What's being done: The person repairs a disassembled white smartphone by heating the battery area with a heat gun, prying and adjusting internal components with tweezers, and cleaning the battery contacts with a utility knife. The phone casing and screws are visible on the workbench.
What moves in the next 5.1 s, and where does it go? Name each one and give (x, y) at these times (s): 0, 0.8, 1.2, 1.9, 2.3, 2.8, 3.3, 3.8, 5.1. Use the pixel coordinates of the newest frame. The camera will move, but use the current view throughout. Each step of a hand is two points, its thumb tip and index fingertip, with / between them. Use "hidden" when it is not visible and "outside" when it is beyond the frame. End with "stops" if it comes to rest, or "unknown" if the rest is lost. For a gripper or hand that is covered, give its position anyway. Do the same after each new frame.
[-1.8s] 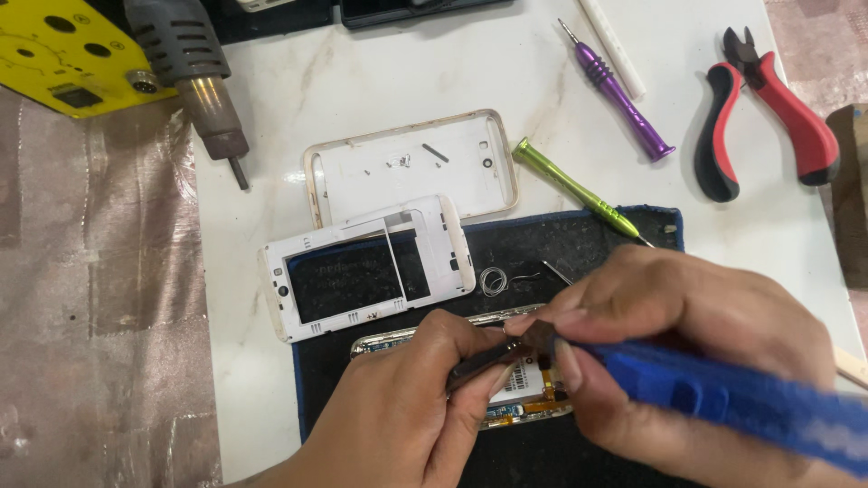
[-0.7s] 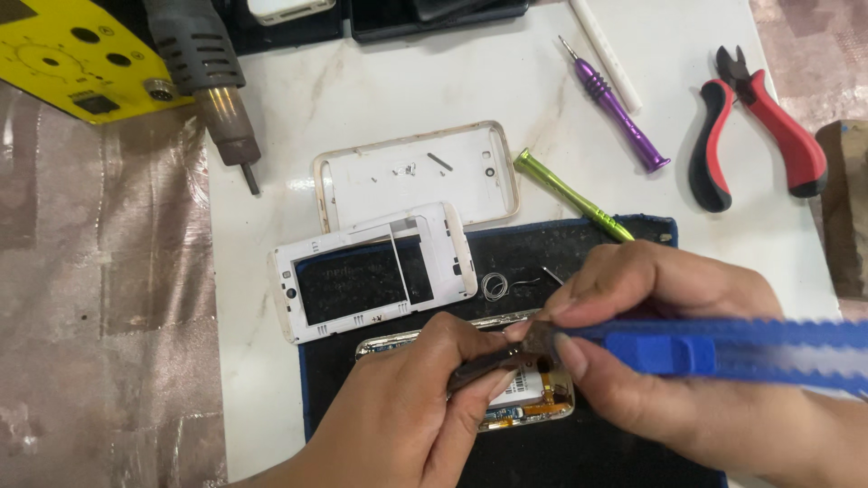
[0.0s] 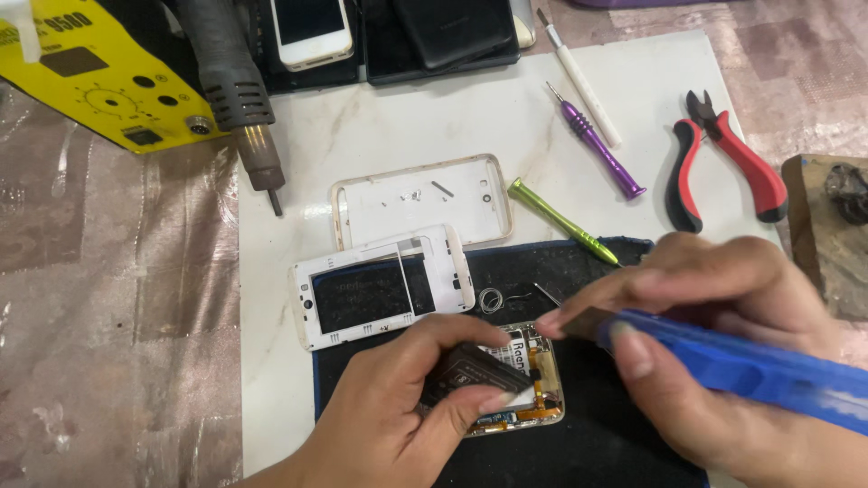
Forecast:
blue utility knife: (726, 363) (708, 356) (678, 380) (650, 402) (664, 400) (653, 401) (625, 422) (651, 422) hidden
black phone battery: (475, 374) (466, 366) (485, 374) (488, 385) (493, 384) (502, 388) (505, 390) stops
left hand: (493, 395)/(495, 349) (476, 373)/(476, 283) (517, 433)/(497, 286) (507, 442)/(484, 340) (510, 433)/(481, 345) (514, 434)/(495, 308) (519, 434)/(494, 307) (531, 441)/(498, 310) (529, 436)/(501, 306)
right hand: (628, 337)/(645, 298) (569, 371)/(574, 342) (566, 401)/(563, 359) (547, 419)/(543, 391) (545, 402)/(556, 380) (539, 397)/(557, 379) (548, 423)/(553, 384) (579, 424)/(583, 382) (576, 411)/(595, 398)

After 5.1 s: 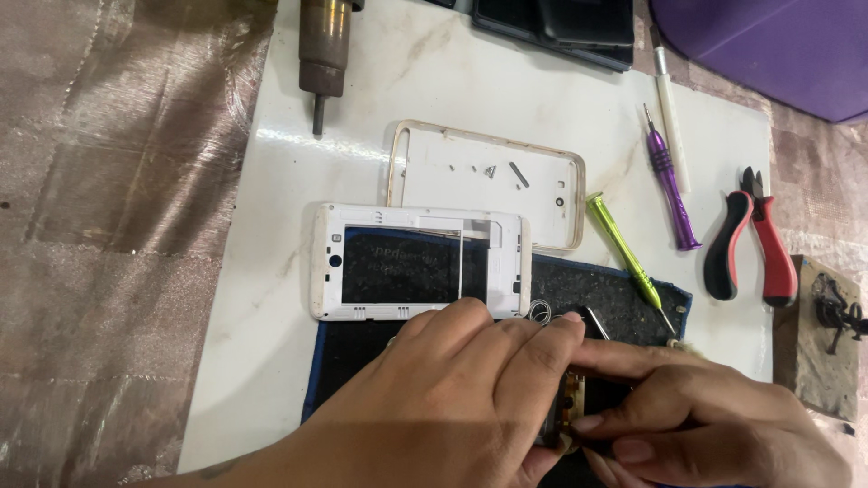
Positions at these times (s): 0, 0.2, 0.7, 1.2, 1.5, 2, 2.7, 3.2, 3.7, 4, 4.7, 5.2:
blue utility knife: hidden hidden hidden hidden outside hidden hidden hidden hidden hidden (760, 480) outside
left hand: (561, 470)/(559, 323) (561, 463)/(561, 320) (565, 465)/(558, 324) (559, 465)/(556, 322) (554, 464)/(558, 319) (558, 460)/(560, 320) (555, 462)/(558, 318) (559, 459)/(561, 319) (563, 462)/(561, 320) (555, 463)/(560, 318) (558, 456)/(584, 321) (557, 459)/(579, 322)
right hand: (589, 445)/(618, 438) (602, 466)/(631, 443) (612, 463)/(618, 441) (600, 454)/(642, 429) (609, 447)/(636, 428) (594, 449)/(630, 438) (588, 444)/(614, 444) (612, 451)/(632, 442) (603, 449)/(633, 449) (608, 455)/(625, 440) (629, 436)/(664, 415) (605, 448)/(653, 434)

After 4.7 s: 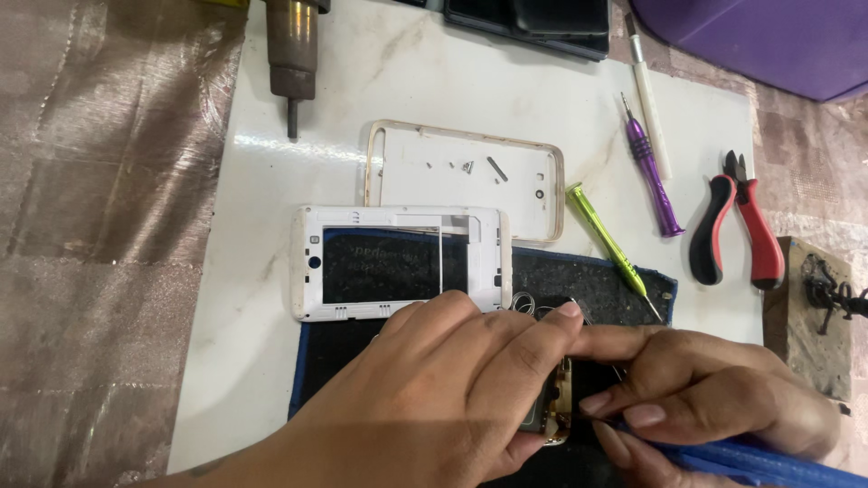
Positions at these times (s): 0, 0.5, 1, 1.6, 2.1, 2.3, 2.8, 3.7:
blue utility knife: (739, 462) (709, 478) (652, 487) (758, 354) (746, 352) (751, 361) (702, 396) (554, 457)
black phone battery: (536, 408) (536, 407) (532, 406) (482, 330) (482, 324) (491, 317) (442, 398) hidden
left hand: (542, 447)/(561, 312) (542, 450)/(557, 313) (543, 449)/(556, 315) (556, 400)/(533, 252) (559, 399)/(527, 255) (556, 411)/(526, 259) (440, 431)/(477, 342) (432, 474)/(461, 360)
right hand: (612, 424)/(645, 402) (590, 437)/(635, 421) (580, 416)/(633, 419) (679, 314)/(723, 322) (672, 317)/(713, 303) (682, 327)/(708, 328) (642, 379)/(675, 351) (539, 472)/(564, 438)

